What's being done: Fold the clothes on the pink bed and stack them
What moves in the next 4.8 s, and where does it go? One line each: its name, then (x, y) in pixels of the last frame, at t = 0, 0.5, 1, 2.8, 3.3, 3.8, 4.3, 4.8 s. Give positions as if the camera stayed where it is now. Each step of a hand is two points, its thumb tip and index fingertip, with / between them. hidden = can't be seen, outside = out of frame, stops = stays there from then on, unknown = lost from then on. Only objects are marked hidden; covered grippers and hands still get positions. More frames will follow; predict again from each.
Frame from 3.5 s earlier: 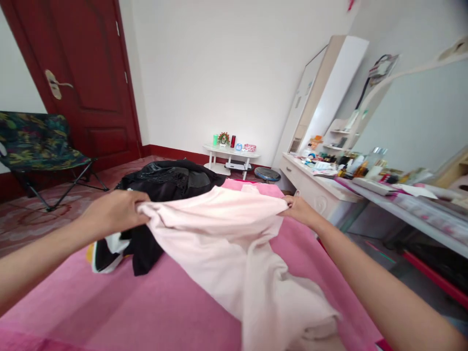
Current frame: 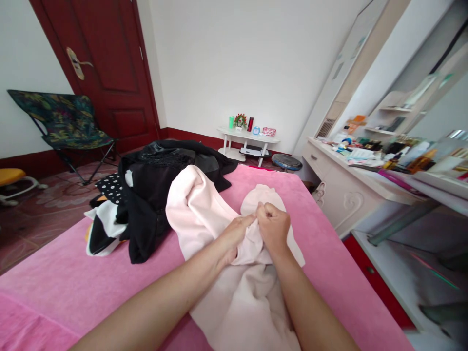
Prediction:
pale pink long-sleeved top: (238, 255) (238, 256) (238, 249) (254, 259) outside (294, 238) (268, 221) (266, 222)
right hand: (259, 207)/(266, 225) (268, 197)/(268, 202) (262, 202)/(260, 204) (288, 226)/(293, 219) unknown

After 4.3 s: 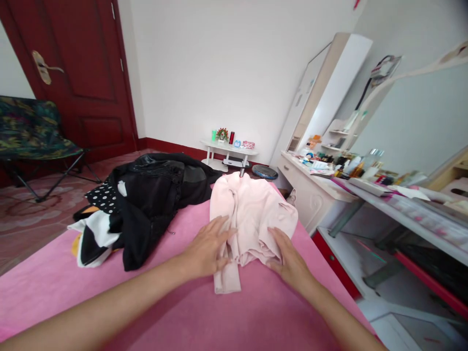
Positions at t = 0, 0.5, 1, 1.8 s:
pale pink long-sleeved top: (250, 219) (249, 220) (243, 216) (229, 191)
left hand: (228, 262)/(239, 231) (189, 254)/(202, 251) (155, 142)/(159, 140) (180, 176)/(181, 175)
right hand: (272, 260)/(270, 229) (282, 251)/(279, 239) (281, 253)/(284, 238) (306, 206)/(303, 194)

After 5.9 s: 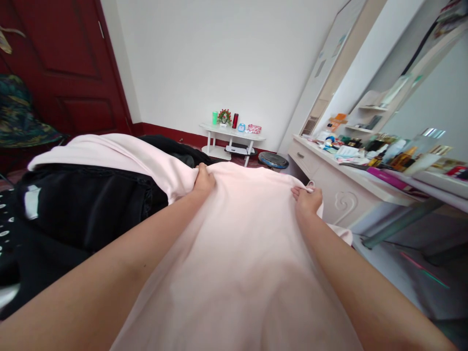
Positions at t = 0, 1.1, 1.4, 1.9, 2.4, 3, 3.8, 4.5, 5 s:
pale pink long-sleeved top: (245, 249) (242, 276) (237, 275) (223, 270) (222, 267) (210, 278) (220, 260) (250, 268) (242, 272)
right hand: (298, 190)/(304, 184) (283, 242)/(288, 224) (277, 247)/(280, 229) (228, 230)/(234, 213) (228, 236)/(232, 220) (231, 236)/(232, 222) (232, 236)/(232, 223) (303, 227)/(282, 217) unknown

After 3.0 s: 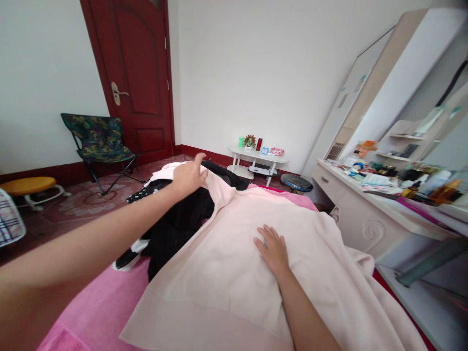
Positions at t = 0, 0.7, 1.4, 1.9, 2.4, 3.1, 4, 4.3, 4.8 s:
pale pink long-sleeved top: (245, 261) (248, 258) (273, 263) (267, 265) (263, 246) (265, 239) (260, 236) (259, 244) (267, 271)
left hand: (206, 172)/(201, 159) (181, 166)/(179, 167) (270, 254)/(273, 229) (259, 259)/(260, 238) (260, 259)/(261, 237) unknown
right hand: (258, 239)/(258, 230) (259, 240)/(259, 230) (318, 240)/(300, 231) unknown

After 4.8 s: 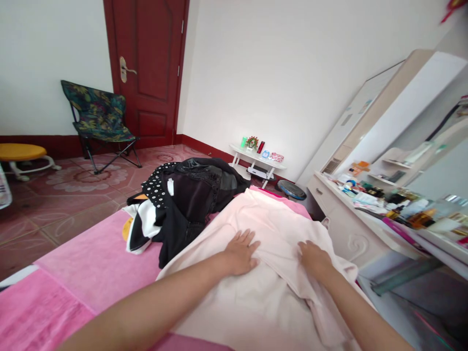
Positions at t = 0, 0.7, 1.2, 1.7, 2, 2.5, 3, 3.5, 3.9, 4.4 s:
pale pink long-sleeved top: (267, 268) (263, 276) (295, 286) (280, 265) (278, 253) (269, 244) (274, 244) (276, 255) (280, 262) (285, 277)
left hand: (260, 264)/(259, 243) (171, 281)/(177, 265) (254, 297)/(256, 301) (259, 241)/(262, 236) (260, 248)/(257, 234) (244, 242)/(247, 220) (242, 240)/(247, 224) (249, 239)/(249, 226) (260, 251)/(255, 230) (259, 253)/(255, 232)
right hand: (304, 251)/(295, 245) (273, 245)/(262, 239) (305, 216)/(299, 212) (288, 227)/(283, 224) (271, 204)/(267, 199) (251, 189)/(252, 189) (250, 190)/(253, 180) (253, 203)/(257, 199) (270, 219)/(272, 213) (315, 255)/(322, 259)

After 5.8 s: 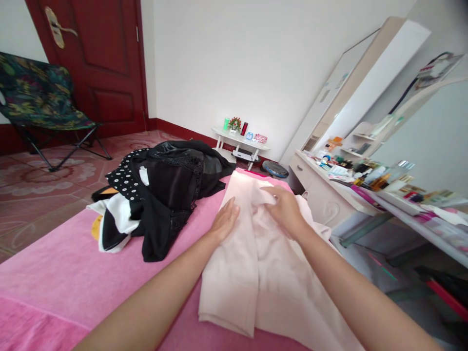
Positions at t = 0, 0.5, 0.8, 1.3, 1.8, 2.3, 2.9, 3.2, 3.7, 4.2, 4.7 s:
pale pink long-sleeved top: (267, 252) (270, 250) (271, 249) (269, 249) (270, 249) (272, 250) (275, 251) (277, 249) (277, 253) (281, 257) (281, 257)
left hand: (237, 207)/(234, 198) (228, 200)/(229, 195) (235, 205)/(234, 200) (234, 217)/(237, 204) (227, 219)/(238, 212) (229, 223)/(240, 214) (239, 242)/(242, 249) (230, 285)/(244, 255) (240, 246)/(240, 242) (233, 238)/(240, 238) (247, 282)/(245, 283)
right hand: (269, 205)/(259, 192) (252, 272)/(244, 254) (266, 269)/(259, 266) (270, 223)/(272, 213) (256, 242)/(248, 232) (261, 269)/(260, 269) (259, 251)/(254, 242) (256, 277)/(241, 251) (247, 266)/(245, 239) (269, 248)/(259, 243) (272, 272)/(263, 260)

